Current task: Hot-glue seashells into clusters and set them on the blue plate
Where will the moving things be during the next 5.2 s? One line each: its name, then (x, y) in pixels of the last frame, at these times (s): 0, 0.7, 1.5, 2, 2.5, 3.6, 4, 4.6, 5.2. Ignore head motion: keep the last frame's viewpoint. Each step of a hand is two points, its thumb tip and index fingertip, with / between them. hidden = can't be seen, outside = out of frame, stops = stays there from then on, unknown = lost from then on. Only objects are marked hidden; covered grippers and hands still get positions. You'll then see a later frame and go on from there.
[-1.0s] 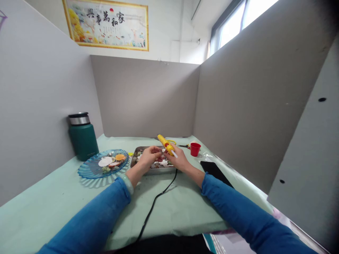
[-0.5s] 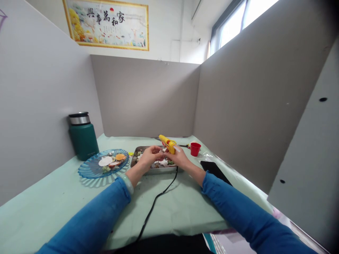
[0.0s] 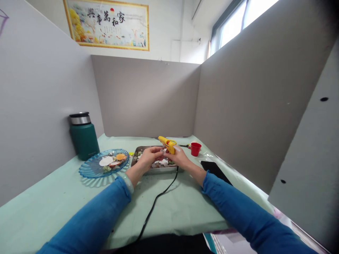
small white seashell cluster: (163, 150) (163, 151) (153, 148) (151, 146) stops
left hand: (167, 153)/(165, 150) (165, 153)/(161, 151) (155, 147)/(151, 146) (152, 147)/(151, 145) (153, 144)/(149, 144) (156, 146)/(154, 144) stops
right hand: (164, 154)/(165, 150) (162, 156)/(166, 152) (163, 152)/(167, 157) stops

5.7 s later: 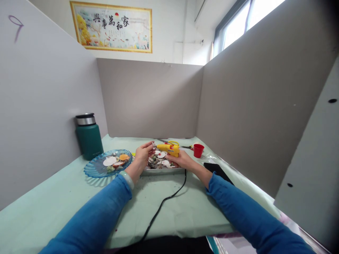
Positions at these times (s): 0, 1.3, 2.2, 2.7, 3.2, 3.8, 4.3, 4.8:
yellow hot glue gun: (170, 148) (172, 147) (172, 147) (172, 147) (171, 148) (176, 143) stops
small white seashell cluster: (154, 146) (156, 146) (157, 146) (156, 146) (154, 146) (160, 147) (166, 150) (167, 150)
left hand: (157, 144)/(154, 142) (158, 146)/(154, 145) (159, 146)/(156, 145) (159, 146)/(155, 145) (157, 144)/(153, 143) (162, 146)/(158, 145) (168, 150)/(165, 148) (167, 149)/(165, 148)
right hand: (165, 156)/(170, 161) (165, 155)/(170, 159) (166, 154)/(170, 158) (165, 154)/(170, 158) (165, 156)/(170, 161) (168, 151)/(170, 149) stops

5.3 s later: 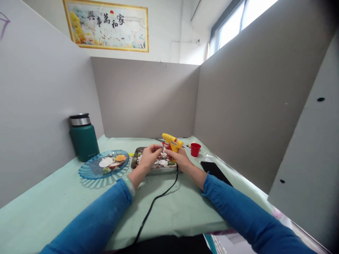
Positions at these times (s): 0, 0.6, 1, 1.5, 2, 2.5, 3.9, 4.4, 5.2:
left hand: (164, 150)/(162, 149) (164, 150)/(163, 150) (163, 151)/(162, 151) (163, 152)/(163, 153) (164, 152)/(163, 153) (164, 151)/(161, 151) (160, 166)/(161, 166) (161, 161)/(161, 161) (166, 153)/(163, 153)

